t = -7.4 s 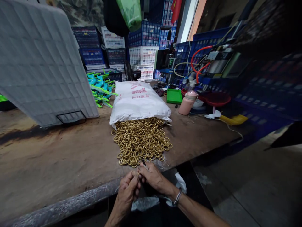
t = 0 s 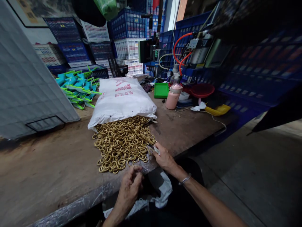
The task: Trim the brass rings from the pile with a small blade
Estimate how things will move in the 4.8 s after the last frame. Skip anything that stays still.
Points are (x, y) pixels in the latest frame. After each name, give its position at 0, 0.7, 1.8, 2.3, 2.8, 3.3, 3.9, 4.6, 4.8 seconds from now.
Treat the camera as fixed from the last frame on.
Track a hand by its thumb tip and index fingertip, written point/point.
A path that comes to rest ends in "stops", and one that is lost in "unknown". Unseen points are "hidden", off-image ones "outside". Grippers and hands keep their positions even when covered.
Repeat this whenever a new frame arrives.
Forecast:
small blade with white-wrapped handle: (155, 149) (146, 163) (136, 174) (131, 162) (138, 156) (133, 160) (133, 164) (129, 174) (129, 174)
brass ring: hidden (138, 169) (130, 177) (126, 183) hidden hidden hidden hidden hidden
brass ring: hidden hidden hidden hidden (129, 164) (125, 168) (125, 174) (122, 176) (122, 176)
left hand: (143, 172)/(143, 170) (137, 173)/(139, 176) (133, 175)/(133, 181) (127, 180)/(127, 183) (120, 168)/(122, 169) (124, 167)/(125, 168) (122, 171)/(125, 177) (121, 174)/(123, 178) (121, 174)/(122, 180)
right hand: (153, 150)/(153, 151) (139, 166)/(141, 172) (143, 177)/(137, 175) (137, 164)/(132, 159) (131, 155)/(132, 160) (126, 164)/(129, 169) (125, 167)/(127, 172) (135, 179)/(129, 177) (135, 179)/(128, 176)

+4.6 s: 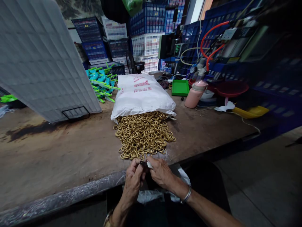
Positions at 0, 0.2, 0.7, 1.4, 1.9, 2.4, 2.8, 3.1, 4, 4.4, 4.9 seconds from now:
small blade with white-wrapped handle: (147, 165) (148, 164) (148, 160) (149, 154) (153, 154) (152, 153) (150, 155) (151, 156) (146, 156) (142, 151) (143, 156)
brass ring: (143, 165) (142, 165) (144, 165) (136, 172) hidden hidden hidden hidden hidden hidden hidden
brass ring: hidden hidden hidden hidden (146, 161) (144, 163) (144, 164) (144, 163) (141, 170) hidden hidden
left hand: (143, 162)/(143, 166) (144, 162)/(143, 168) (145, 167)/(145, 174) (136, 162)/(138, 165) (145, 162)/(145, 157) (143, 162)/(144, 165) (144, 163)/(145, 168) (143, 162)/(145, 170) (140, 169)/(145, 179) (134, 167)/(136, 164) (135, 159)/(136, 158)
right hand: (153, 170)/(147, 167) (153, 170)/(147, 166) (152, 167)/(147, 165) (153, 156)/(151, 154) (148, 160)/(151, 162) (146, 158)/(149, 164) (144, 156)/(148, 165) (145, 155)/(147, 163) (151, 159)/(146, 158) (143, 153)/(143, 150) (145, 159)/(141, 155)

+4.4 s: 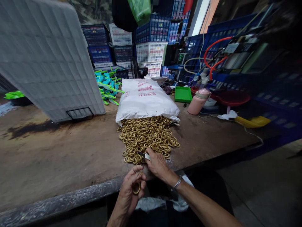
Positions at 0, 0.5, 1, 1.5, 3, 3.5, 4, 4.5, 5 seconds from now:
small blade with white-wrapped handle: (146, 156) (148, 160) (151, 158) (152, 160) (144, 159) (146, 158) (151, 157) (152, 155) (153, 155)
brass ring: hidden (146, 165) (145, 164) (146, 163) (135, 182) hidden hidden hidden hidden
left hand: (140, 172)/(141, 168) (141, 163)/(141, 162) (144, 163)/(145, 168) (145, 164)/(146, 169) (138, 170)/(139, 167) (139, 163)/(139, 166) (146, 158)/(145, 164) (146, 160)/(147, 166) (145, 160)/(146, 167)
right hand: (147, 157)/(146, 154) (150, 163)/(145, 159) (145, 159)/(148, 164) (150, 160)/(150, 165) (147, 162)/(145, 158) (150, 160)/(147, 157) (149, 158)/(149, 160) (146, 155)/(148, 162) (147, 155)/(148, 162)

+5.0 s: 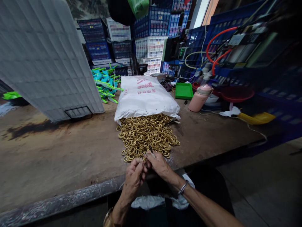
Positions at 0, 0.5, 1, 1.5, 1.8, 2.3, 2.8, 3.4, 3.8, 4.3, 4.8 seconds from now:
small blade with white-wrapped handle: (152, 154) (147, 163) (150, 157) (145, 157) (149, 156) (151, 158) (153, 155) (153, 156) (147, 163) (149, 154) (145, 151)
brass ring: (145, 161) (143, 164) (143, 168) hidden hidden hidden hidden hidden hidden hidden hidden
left hand: (144, 160)/(145, 166) (143, 161)/(143, 165) (141, 168)/(143, 176) (134, 166)/(137, 164) (137, 164)/(138, 165) (145, 157)/(144, 163) (145, 159)/(145, 163) (142, 160)/(143, 165) (143, 161)/(142, 166) (162, 191)/(160, 199) (156, 183)/(157, 182)
right hand: (147, 154)/(148, 161) (152, 168)/(146, 165) (154, 162)/(149, 159) (149, 160)/(148, 157) (152, 160)/(150, 157) (150, 159)/(147, 159) (146, 155)/(149, 163) (147, 155)/(147, 161) (152, 169)/(146, 166) (154, 158)/(149, 156) (151, 154)/(148, 150)

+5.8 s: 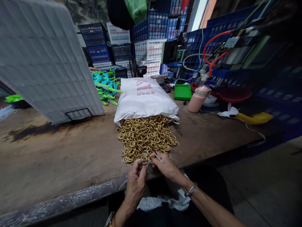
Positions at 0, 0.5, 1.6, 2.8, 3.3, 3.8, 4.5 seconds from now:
small blade with white-wrapped handle: (158, 156) (160, 157) (158, 168) (175, 144) (177, 143) (178, 144) (162, 152)
brass ring: (151, 160) (151, 164) (156, 168) (158, 173) (157, 180) hidden hidden
brass ring: hidden hidden hidden hidden hidden (171, 145) (155, 155)
left hand: (148, 166)/(146, 161) (150, 166)/(155, 166) (157, 165)/(158, 171) (162, 170)/(161, 172) (158, 168)/(159, 175) (162, 163)/(161, 164) (155, 158)/(156, 154)
right hand: (151, 157)/(151, 162) (154, 159)/(154, 163) (164, 173)/(158, 170) (174, 144)/(174, 143) (174, 142)/(175, 147) (172, 143)/(170, 145) (157, 156)/(157, 159)

